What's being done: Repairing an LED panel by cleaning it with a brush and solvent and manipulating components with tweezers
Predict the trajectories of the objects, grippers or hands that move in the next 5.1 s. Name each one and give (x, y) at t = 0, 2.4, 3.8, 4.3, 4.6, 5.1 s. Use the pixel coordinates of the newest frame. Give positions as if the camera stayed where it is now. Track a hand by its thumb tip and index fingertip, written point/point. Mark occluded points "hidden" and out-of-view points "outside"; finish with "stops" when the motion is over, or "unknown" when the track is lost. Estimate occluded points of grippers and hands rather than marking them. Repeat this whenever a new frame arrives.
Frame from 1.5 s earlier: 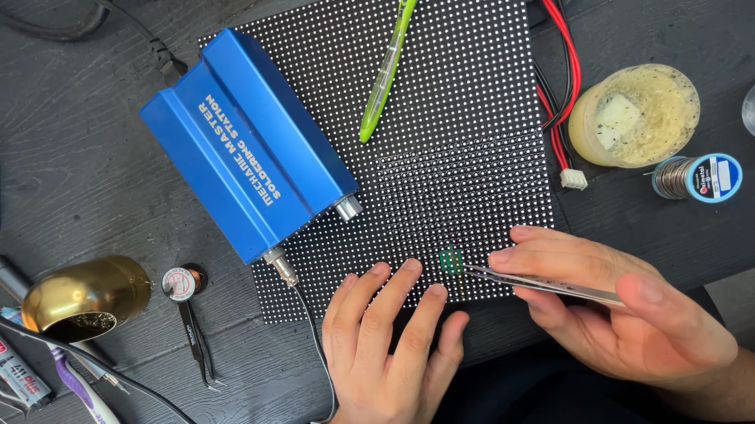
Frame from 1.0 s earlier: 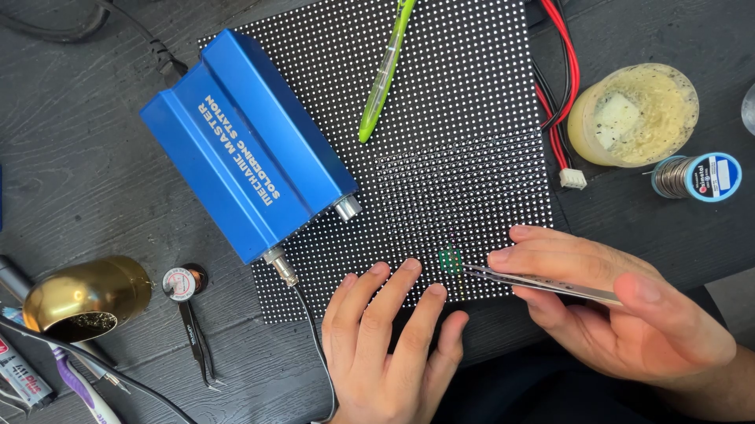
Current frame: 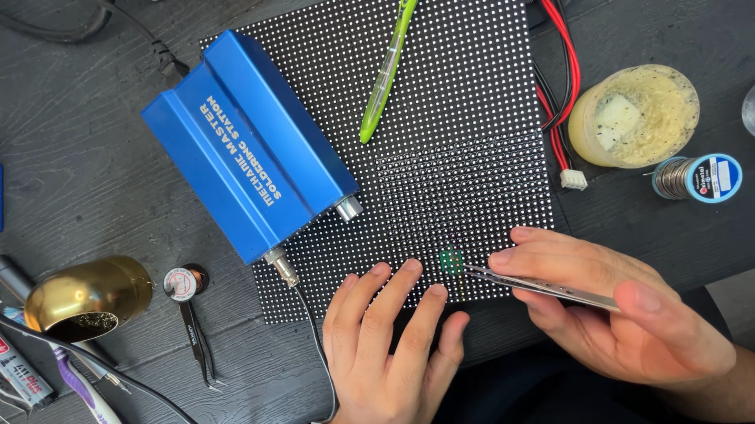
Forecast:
right hand: (543, 304)/(511, 264) (573, 294)/(512, 268) (561, 300)/(511, 267) (559, 299)/(511, 265) (547, 303)/(510, 263) (544, 304)/(509, 263)

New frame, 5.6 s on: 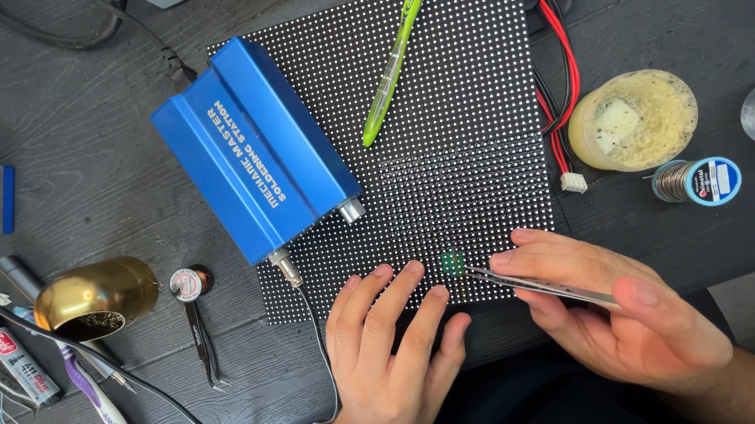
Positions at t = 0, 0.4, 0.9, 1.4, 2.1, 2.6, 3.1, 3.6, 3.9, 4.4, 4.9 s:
right hand: (548, 306)/(509, 265) (566, 298)/(512, 267) (535, 305)/(510, 261) (550, 303)/(511, 266) (545, 305)/(514, 262) (545, 303)/(517, 259) (546, 307)/(514, 263) (538, 307)/(513, 263) stops

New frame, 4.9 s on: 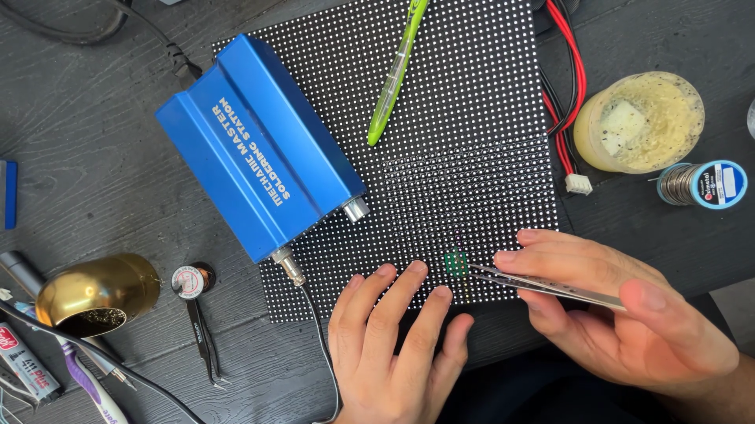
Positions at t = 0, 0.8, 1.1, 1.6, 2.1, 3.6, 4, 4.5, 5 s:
silver tweezers with holes: (550, 287) (551, 288) (572, 299) (551, 411) (492, 405) (571, 357) (534, 364) (526, 368) (518, 366)
right hand: (540, 310)/(515, 260) (536, 312)/(513, 259) (550, 315)/(534, 271) (510, 406)/outside (510, 408)/(574, 400) (571, 360)/(586, 355) (544, 407)/(563, 364) (545, 375)/(552, 350) (519, 363)/(563, 348)

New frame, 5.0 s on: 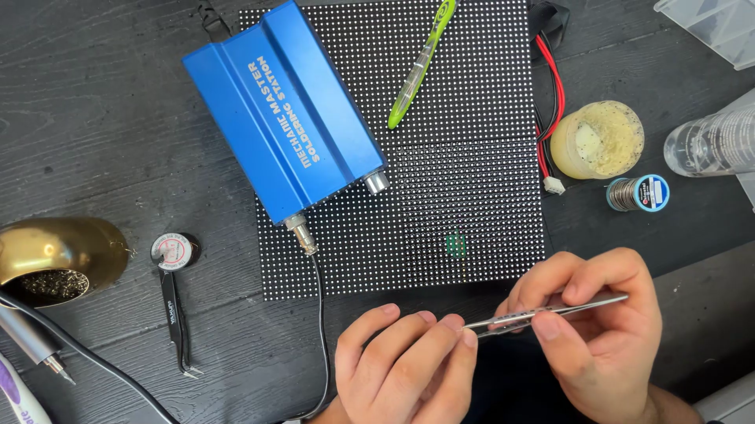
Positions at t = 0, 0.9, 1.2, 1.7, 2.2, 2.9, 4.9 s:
silver tweezers with holes: (543, 314) (581, 289) (574, 254) (572, 242) stops
left hand: (456, 327)/(473, 340) (476, 319)/(461, 322) (481, 298)/(457, 278) (486, 293)/(462, 270) unknown
right hand: (540, 314)/(577, 299) (563, 290)/(618, 282) (555, 250)/(607, 247) (548, 237)/(605, 229) (543, 236)/(598, 229) (540, 234)/(596, 227) (540, 230)/(595, 223)

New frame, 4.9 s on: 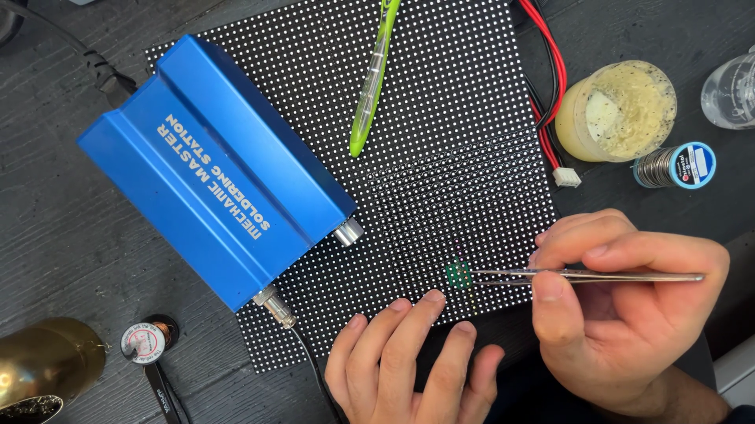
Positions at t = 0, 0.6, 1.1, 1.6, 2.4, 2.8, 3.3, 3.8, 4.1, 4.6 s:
silver tweezers with holes: (586, 277) (587, 276) (588, 277) (587, 277) (585, 277) (585, 278) (604, 288) (612, 299) (604, 295) (595, 289)
right hand: (549, 269)/(619, 256) (550, 269)/(618, 255) (553, 273)/(618, 257) (551, 272)/(616, 256) (548, 271)/(614, 262) (550, 271)/(612, 262) (561, 286)/(634, 270) (559, 295)/(628, 275) (553, 296)/(618, 283) (550, 286)/(607, 274)

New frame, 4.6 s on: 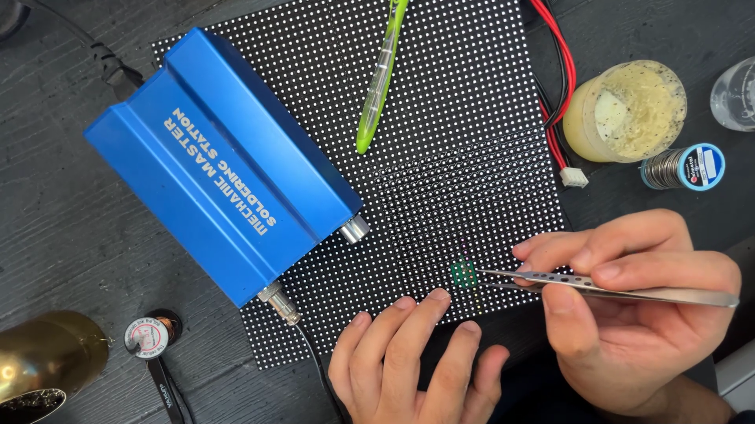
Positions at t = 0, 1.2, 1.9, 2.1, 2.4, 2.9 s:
right hand: (560, 285)/(619, 274) (544, 279)/(608, 272) (544, 276)/(605, 269) (546, 276)/(605, 267) (550, 276)/(616, 255) (574, 284)/(603, 268)

